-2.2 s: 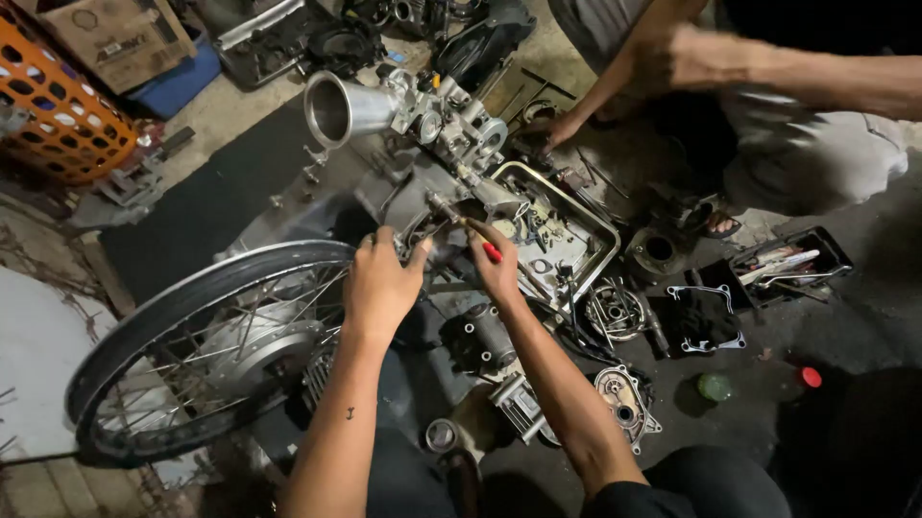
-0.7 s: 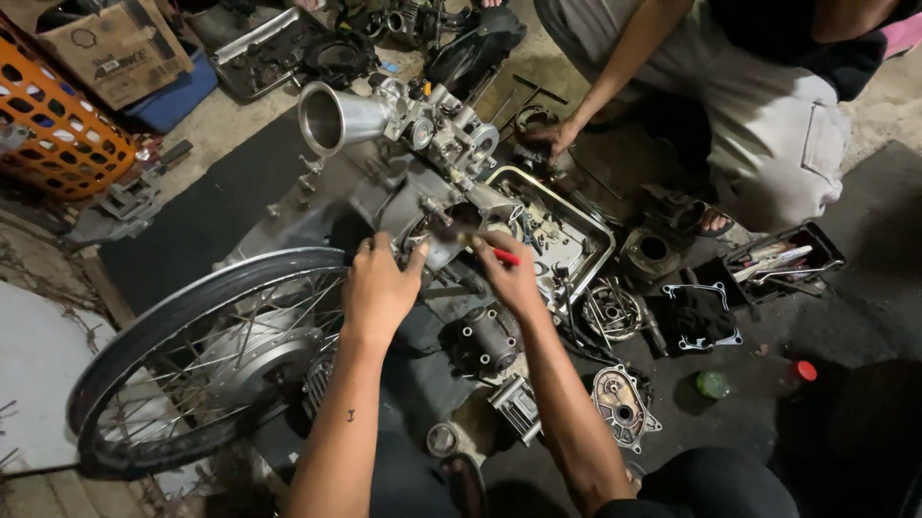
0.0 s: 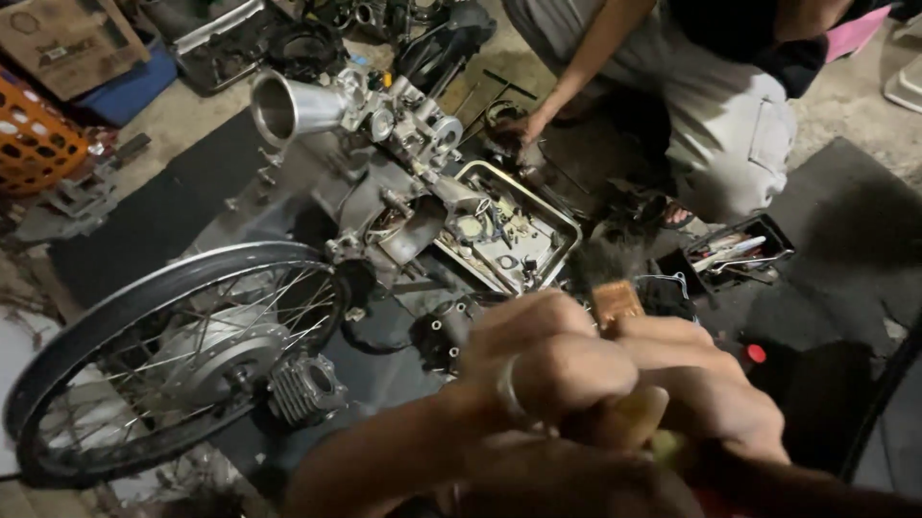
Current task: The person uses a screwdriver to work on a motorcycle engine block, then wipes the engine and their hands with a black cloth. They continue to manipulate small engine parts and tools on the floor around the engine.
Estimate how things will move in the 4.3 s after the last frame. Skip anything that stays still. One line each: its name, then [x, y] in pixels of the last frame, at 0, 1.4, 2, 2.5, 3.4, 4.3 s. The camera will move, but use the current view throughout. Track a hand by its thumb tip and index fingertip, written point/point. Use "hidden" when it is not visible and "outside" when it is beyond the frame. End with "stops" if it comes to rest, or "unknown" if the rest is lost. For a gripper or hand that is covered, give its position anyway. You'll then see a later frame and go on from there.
small paintbrush with red-tipped wooden handle: [628, 338] [651, 279] [527, 253] [476, 242] [463, 239] [451, 240]
left hand: [659, 408]/[626, 402] [577, 192]/[595, 154] [598, 205]/[599, 123] [434, 143]/[427, 108] [367, 226]/[336, 209] [366, 248]/[338, 233]
right hand: [619, 397]/[607, 392] [596, 261]/[625, 188] [487, 222]/[488, 212] [464, 254]/[473, 246] [449, 242]/[450, 242] [452, 235]/[445, 229]

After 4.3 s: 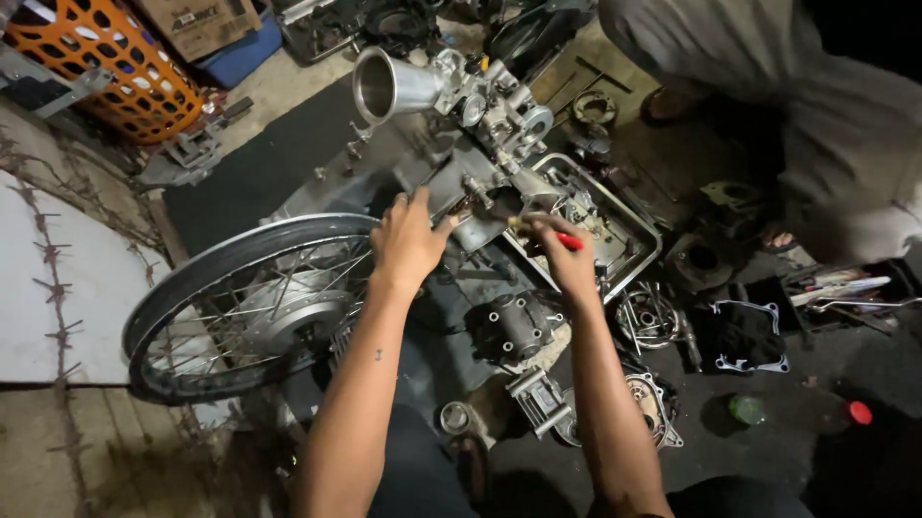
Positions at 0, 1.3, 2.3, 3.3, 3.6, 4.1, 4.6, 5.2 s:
small paintbrush with red-tipped wooden handle: [536, 230] [512, 219] [510, 220] [498, 225] stops
left hand: [452, 225]/[427, 206] [450, 237]/[422, 236] stops
right hand: [538, 226]/[531, 219] [512, 227]/[511, 212] [507, 228]/[508, 210] [495, 232]/[495, 215] stops

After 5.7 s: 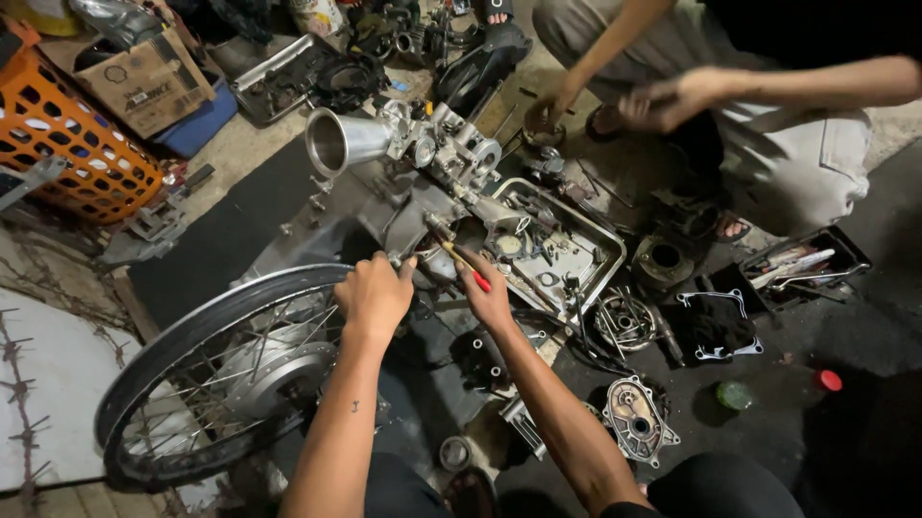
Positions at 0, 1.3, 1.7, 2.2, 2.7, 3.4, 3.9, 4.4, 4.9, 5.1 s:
small paintbrush with red-tipped wooden handle: [460, 259] [464, 260] [462, 257] [466, 262] [477, 252] [472, 252] [473, 250] [475, 253] stops
right hand: [456, 266]/[455, 249] [459, 270]/[460, 252] [459, 267]/[458, 249] [465, 271]/[464, 255] [477, 258]/[475, 244] [473, 260]/[470, 246] [474, 257]/[474, 242] [475, 257]/[472, 241] [473, 258]/[470, 243] [482, 259]/[477, 246]

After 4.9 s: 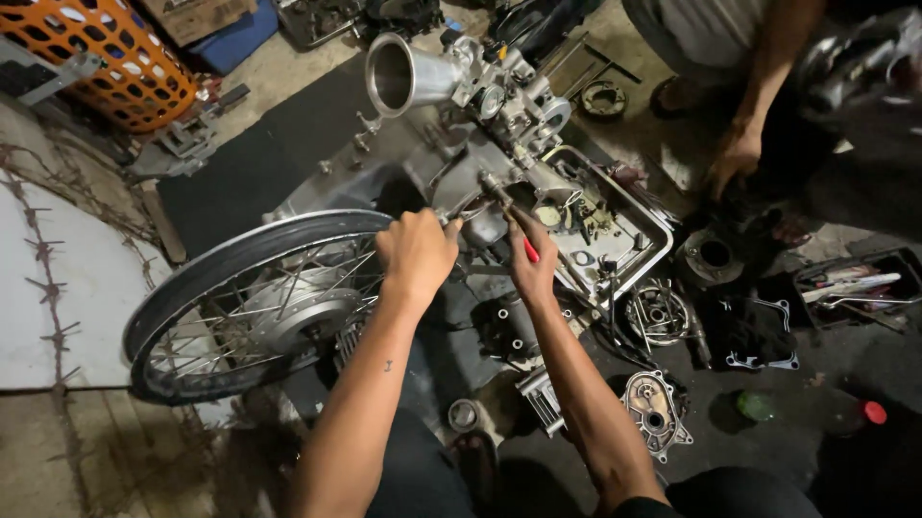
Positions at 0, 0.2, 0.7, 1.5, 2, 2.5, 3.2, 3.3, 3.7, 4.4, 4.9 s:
small paintbrush with red-tipped wooden handle: [514, 223] [521, 222] [515, 220] [510, 229] [504, 242] [509, 221] [502, 239] [497, 246] [520, 233] [503, 249] [509, 235]
right hand: [514, 224]/[512, 209] [522, 227]/[519, 212] [516, 233]/[513, 218] [502, 245]/[501, 226] [500, 248]/[493, 238] [509, 250]/[504, 230] [499, 249]/[500, 240] [494, 252]/[493, 245] [509, 248]/[511, 233] [497, 249]/[495, 241] [518, 230]/[505, 222]

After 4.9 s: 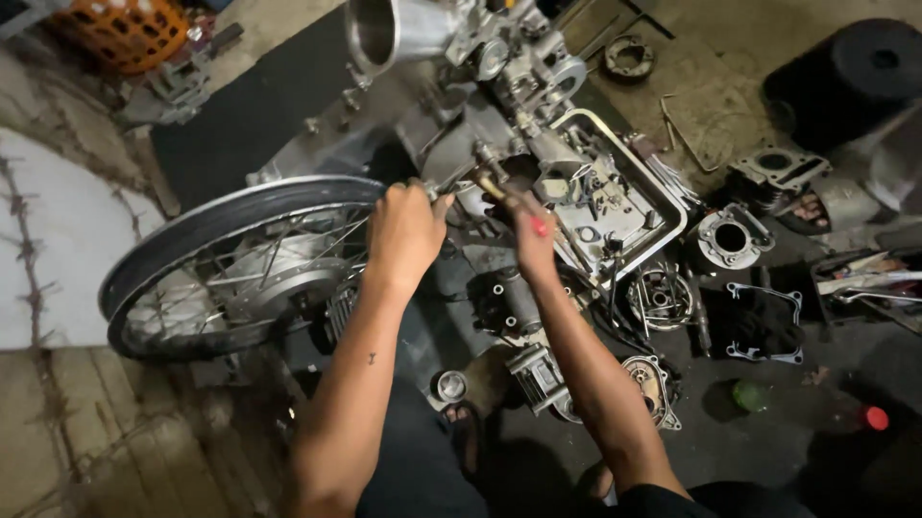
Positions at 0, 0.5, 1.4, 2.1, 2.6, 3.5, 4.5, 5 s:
small paintbrush with red-tipped wooden handle: [510, 203] [510, 203] [665, 250] [708, 338] [680, 346] stops
black cloth: [761, 321] [761, 321] [761, 321] [761, 321] [767, 326] [582, 226] [556, 212] [560, 220]
left hand: [448, 204]/[422, 209] [450, 202]/[424, 208] [578, 267]/[564, 217] [591, 360]/[598, 326] [574, 342]/[571, 312] [558, 266]/[560, 211] [542, 214]/[530, 193] [535, 222]/[531, 204]
right hand: [518, 200]/[505, 190] [504, 211]/[502, 190] [646, 266]/[641, 241] [708, 365]/[702, 355] [732, 341]/[750, 331] [591, 226]/[583, 189] [569, 185]/[578, 159] [532, 209]/[563, 185]

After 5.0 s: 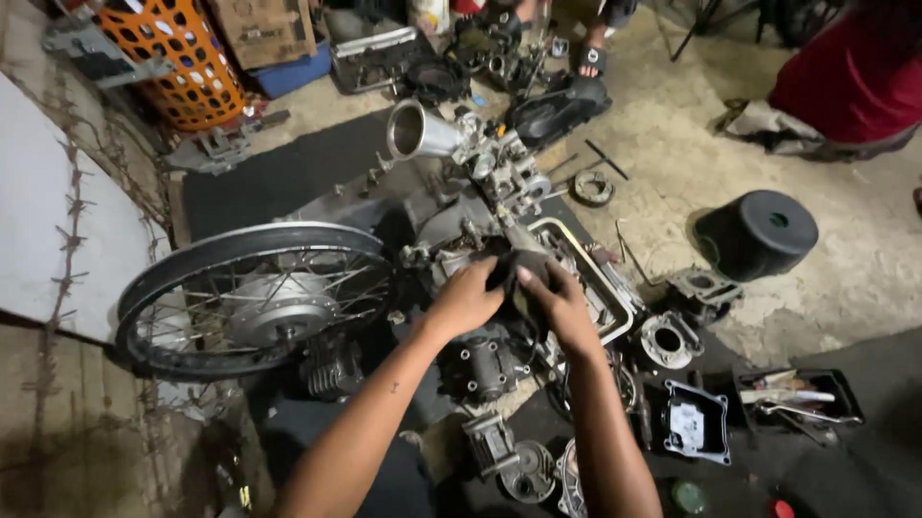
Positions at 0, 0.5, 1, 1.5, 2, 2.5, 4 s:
black cloth: [524, 285] [523, 284] [525, 282] [526, 277] [520, 289] [486, 272] [466, 259]
left hand: [505, 283]/[504, 271] [501, 291]/[502, 281] [499, 292]/[501, 279] [506, 281]/[504, 251] [506, 281]/[502, 268] [444, 248]/[421, 231] [452, 275]/[426, 236]
right hand: [504, 268]/[528, 259] [507, 267]/[512, 272] [504, 271]/[512, 283] [526, 260]/[526, 270] [527, 264]/[531, 268] [495, 261]/[500, 254] [478, 263]/[485, 247]

